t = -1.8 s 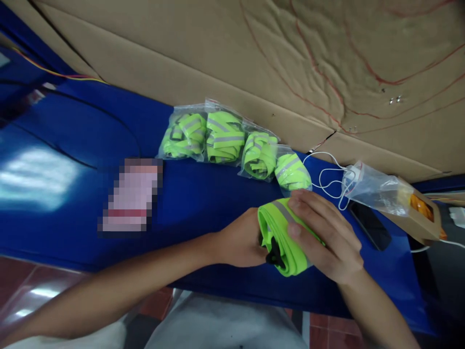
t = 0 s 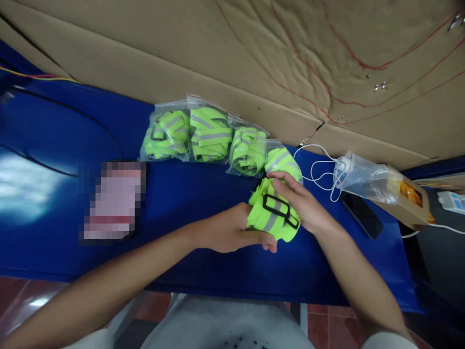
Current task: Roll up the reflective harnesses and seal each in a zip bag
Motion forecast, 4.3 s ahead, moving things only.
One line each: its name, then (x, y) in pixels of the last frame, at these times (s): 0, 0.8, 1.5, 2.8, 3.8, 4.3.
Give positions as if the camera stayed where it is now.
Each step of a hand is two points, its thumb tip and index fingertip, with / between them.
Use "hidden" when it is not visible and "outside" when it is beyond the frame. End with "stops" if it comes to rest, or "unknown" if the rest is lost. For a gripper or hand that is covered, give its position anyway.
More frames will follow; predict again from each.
neon green reflective harness: (274, 210) (276, 207) (283, 210) (291, 214) (272, 207) (269, 210)
left hand: (279, 239)/(277, 250) (274, 229)/(275, 241) (282, 230)/(267, 220) (279, 234)/(278, 186) (271, 208)/(265, 183) (269, 193)/(266, 194)
right hand: (273, 180)/(267, 181) (290, 184)/(275, 179) (275, 224)/(286, 200) (273, 229)/(301, 207) (280, 222)/(263, 199) (353, 176)/(358, 172)

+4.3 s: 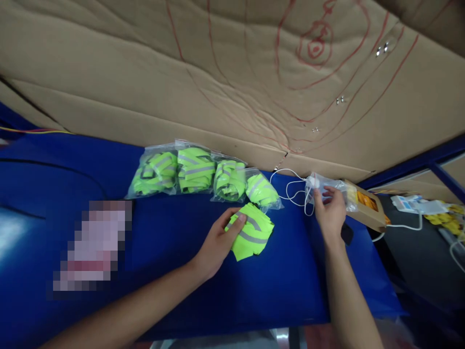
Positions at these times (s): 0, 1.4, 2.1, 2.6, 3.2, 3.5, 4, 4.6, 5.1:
neon green reflective harness: (251, 232) (251, 234) (247, 226) (243, 225) (250, 227) (245, 226) (244, 218) (246, 228) (249, 221)
clear plastic zip bag: (332, 192) (268, 196) (264, 193) (257, 196) (261, 191) (260, 190) (254, 184) (238, 194) (234, 199)
left hand: (249, 216)/(248, 217) (251, 217)/(247, 221) (242, 209)/(240, 212) (236, 207)/(235, 211) (240, 211)/(240, 203) (235, 208)/(239, 207) (230, 212)/(230, 204) (254, 226)/(255, 218) (262, 234)/(262, 226)
right hand: (316, 194)/(321, 190) (275, 236)/(270, 229) (275, 235)/(273, 234) (266, 239)/(262, 238) (271, 234)/(272, 243) (266, 239)/(266, 251) (257, 235)/(261, 224) (250, 239)/(248, 229) (258, 225)/(257, 227)

